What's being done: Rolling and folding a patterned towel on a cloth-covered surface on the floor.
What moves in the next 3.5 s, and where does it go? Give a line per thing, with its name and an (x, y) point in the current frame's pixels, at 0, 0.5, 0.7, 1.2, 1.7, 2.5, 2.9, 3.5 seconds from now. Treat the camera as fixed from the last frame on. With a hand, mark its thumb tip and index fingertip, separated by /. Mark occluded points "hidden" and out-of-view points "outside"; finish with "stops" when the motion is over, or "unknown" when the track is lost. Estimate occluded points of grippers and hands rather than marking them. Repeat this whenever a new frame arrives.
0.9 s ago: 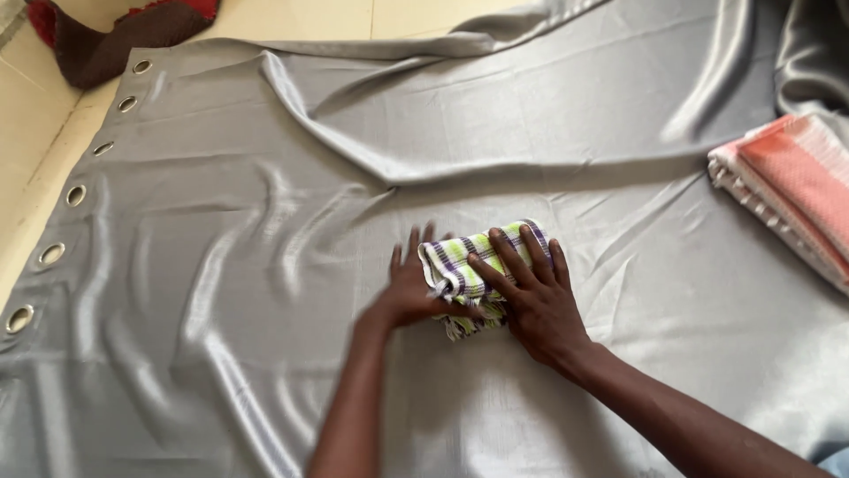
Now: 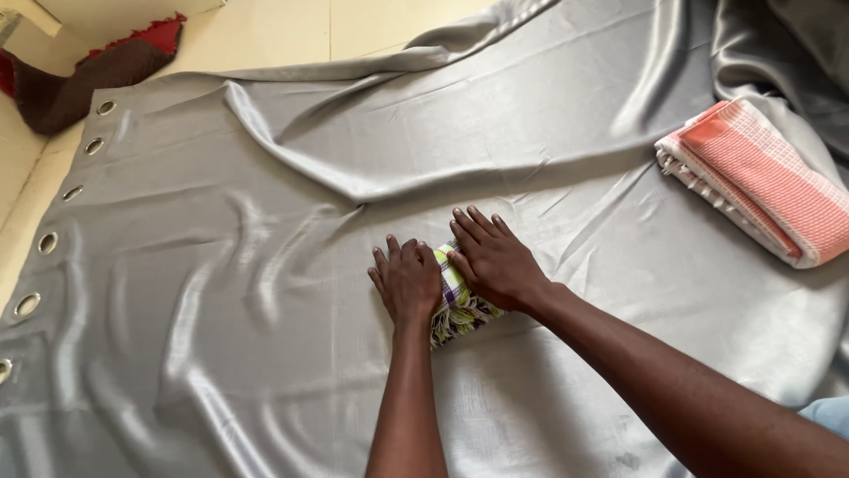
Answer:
green and purple plaid towel: (451, 289) (468, 285) (471, 284) (470, 276) (462, 258) (462, 271) stops
left hand: (421, 244)/(416, 245) (421, 244)/(378, 241) (427, 247)/(380, 240) (452, 315)/(438, 280) (455, 339)/(447, 275) (492, 328)/(432, 261) (493, 318)/(436, 265) (492, 333)/(440, 258)
right hand: (452, 256)/(456, 222) (457, 238)/(460, 227) (458, 236)/(469, 221) (505, 279)/(483, 226) (536, 294)/(491, 257) (470, 338)/(451, 242) (482, 323)/(454, 237) (476, 315)/(455, 234)

